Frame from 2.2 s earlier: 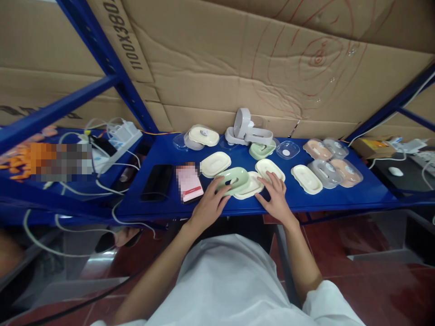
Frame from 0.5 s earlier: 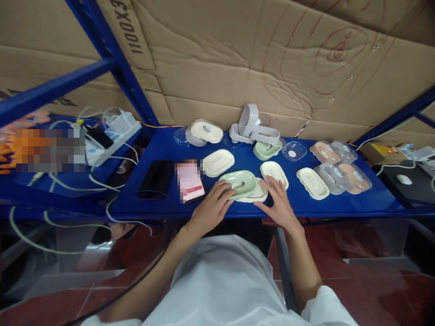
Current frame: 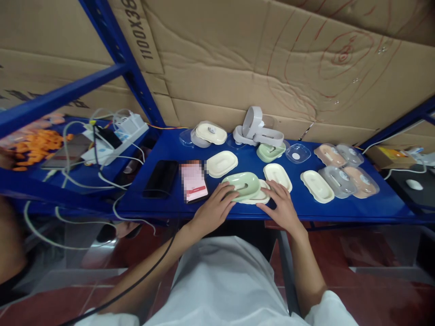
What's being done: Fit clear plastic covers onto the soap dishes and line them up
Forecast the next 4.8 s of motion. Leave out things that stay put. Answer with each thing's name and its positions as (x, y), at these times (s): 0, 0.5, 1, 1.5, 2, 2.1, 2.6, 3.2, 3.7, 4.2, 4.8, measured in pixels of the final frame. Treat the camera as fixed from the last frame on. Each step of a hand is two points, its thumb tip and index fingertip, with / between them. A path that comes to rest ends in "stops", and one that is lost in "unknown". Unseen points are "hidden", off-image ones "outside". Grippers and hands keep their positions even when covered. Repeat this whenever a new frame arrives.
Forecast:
green soap dish insert: (241, 185) (242, 183) (249, 188) (249, 190) (250, 193) (249, 192) (247, 191) (248, 201) (248, 193) stops
cream soap dish base: (256, 194) (252, 197) (250, 199) (250, 201) hidden hidden hidden hidden hidden hidden hidden
gray soap dish insert: (269, 137) (269, 137) (269, 137) (269, 137) (269, 137) (266, 135) (266, 161) (249, 188) (278, 165) stops
clear plastic cover: hidden hidden hidden hidden hidden hidden (273, 143) (273, 143) (273, 143) (274, 143) (247, 190)
left hand: (235, 203)/(242, 195) (233, 202)/(241, 193) (242, 204)/(249, 197) (241, 205)/(248, 199) (241, 207)/(247, 201) (240, 207)/(247, 201) (238, 205)/(242, 186) (239, 205)/(240, 186) (240, 207)/(242, 197) (240, 208)/(243, 196) (239, 208)/(236, 178)
right hand: (259, 204)/(260, 190) (259, 205)/(263, 184) (261, 202)/(261, 184) (261, 205)/(259, 191) (270, 142)/(272, 130) (268, 142)/(268, 133) (273, 175)/(269, 169) (253, 207)/(247, 196) (284, 169)/(281, 167) (275, 144)/(277, 137) (258, 208)/(250, 194)

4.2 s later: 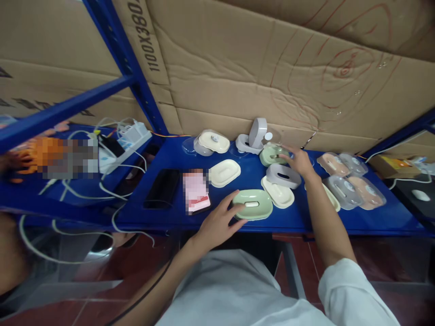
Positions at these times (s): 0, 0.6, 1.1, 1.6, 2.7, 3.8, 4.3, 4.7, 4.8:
clear plastic cover: (277, 152) (251, 202) (253, 201) (252, 202) (255, 201) (254, 200) (252, 201) (253, 202) (251, 205)
left hand: (243, 220)/(246, 207) (242, 220)/(239, 189) (242, 219)/(243, 194) (241, 218)/(241, 195) (245, 220)/(241, 194) (244, 222)/(242, 196) stops
right hand: (278, 153)/(279, 146) (262, 220)/(254, 206) stops

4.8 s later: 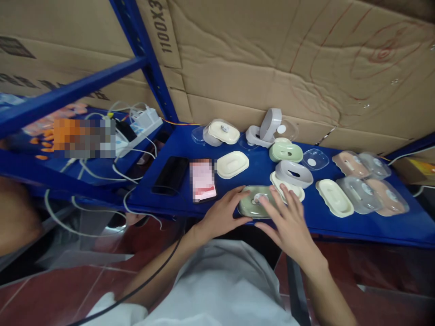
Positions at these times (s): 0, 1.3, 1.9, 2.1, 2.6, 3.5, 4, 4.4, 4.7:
green soap dish insert: (258, 203) (381, 163) (376, 163) stops
cream soap dish base: (287, 187) (287, 187) (261, 198) (256, 201) (254, 202) hidden hidden hidden hidden
gray soap dish insert: (294, 174) (294, 174) (273, 181) (278, 189) (256, 190) (257, 194) stops
clear plastic cover: (260, 199) (382, 160) (378, 159) stops
left hand: (250, 219)/(252, 193) (247, 209)/(253, 203) (249, 213)/(255, 205) (249, 212)/(251, 207) (247, 206)/(251, 191) (248, 207)/(250, 200) stops

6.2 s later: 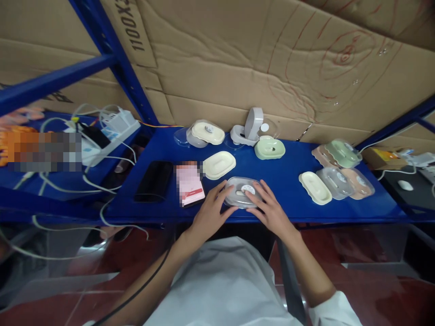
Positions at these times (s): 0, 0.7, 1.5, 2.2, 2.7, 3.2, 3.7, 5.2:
cream soap dish base: (315, 187) (315, 187) (315, 186) (247, 179) (252, 191) (253, 184) (253, 188) (247, 202)
cream soap dish base: (219, 165) (219, 165) (219, 165) (219, 165) (237, 169) (236, 167) (235, 165) (232, 164)
gray soap dish insert: (243, 193) (265, 175) (304, 151) stops
gray soap dish insert: (254, 123) (254, 123) (254, 123) (254, 123) (254, 123) (254, 123) (260, 120) (246, 190)
clear plastic cover: (245, 190) (267, 172) (306, 149) stops
left hand: (234, 206)/(234, 187) (234, 203)/(231, 184) (235, 203)/(238, 195) (232, 191)/(237, 175) (228, 185)/(241, 177) (246, 201)/(257, 195) (232, 176)/(239, 174) (237, 209)/(240, 196)
right hand: (251, 210)/(246, 192) (269, 191)/(271, 171) (302, 185)/(307, 178) (265, 170)/(260, 162) (254, 198)/(264, 172) (263, 166)/(262, 154) (264, 123)/(273, 110) (257, 207)/(254, 194)

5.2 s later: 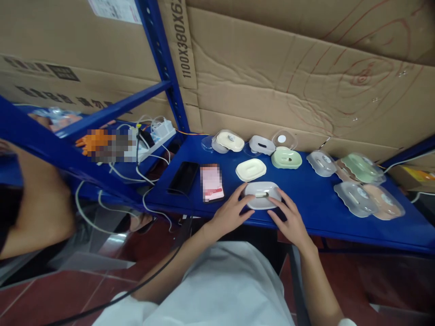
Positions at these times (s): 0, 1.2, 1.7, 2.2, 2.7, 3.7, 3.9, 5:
clear plastic cover: (283, 139) (283, 139) (283, 139) (283, 139) (283, 140) (261, 193) stops
left hand: (252, 210)/(256, 198) (255, 212)/(255, 191) (253, 210)/(255, 197) (250, 211)/(252, 199) (250, 210)/(252, 200) (252, 209)/(251, 183) (252, 209)/(253, 184) (253, 208)/(257, 187)
right hand: (272, 211)/(269, 198) (272, 209)/(268, 197) (269, 212)/(264, 201) (287, 143)/(288, 133) (287, 137)/(293, 133) (264, 209)/(259, 189) (266, 209)/(260, 189) (263, 212)/(265, 191)

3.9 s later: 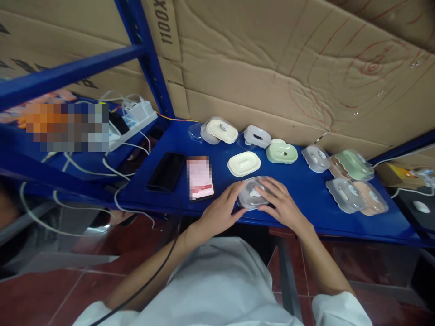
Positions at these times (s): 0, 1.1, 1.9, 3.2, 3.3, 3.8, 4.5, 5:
cream soap dish base: (244, 163) (244, 163) (244, 163) (245, 192) (245, 191) (248, 193) hidden hidden
gray soap dish insert: (255, 195) (258, 195) (279, 188) (299, 174) stops
gray soap dish insert: (258, 137) (258, 137) (258, 137) (247, 188) (247, 188) (249, 191) stops
clear plastic cover: (256, 192) (259, 192) (280, 185) (300, 171) stops
clear plastic cover: hidden hidden hidden (247, 140) (247, 140) (249, 140) (258, 187) (251, 188)
left hand: (244, 208)/(247, 182) (246, 206)/(250, 184) (245, 206)/(250, 185) (240, 206)/(245, 191) (239, 206)/(244, 192) (240, 208)/(243, 195) (243, 208)/(247, 185) (242, 208)/(242, 185)
right hand: (258, 208)/(254, 187) (255, 210)/(260, 190) (282, 202)/(285, 184) (249, 210)/(244, 199) (252, 209)/(244, 198) (243, 151)/(241, 151) (272, 204)/(280, 190) (258, 212)/(255, 196)

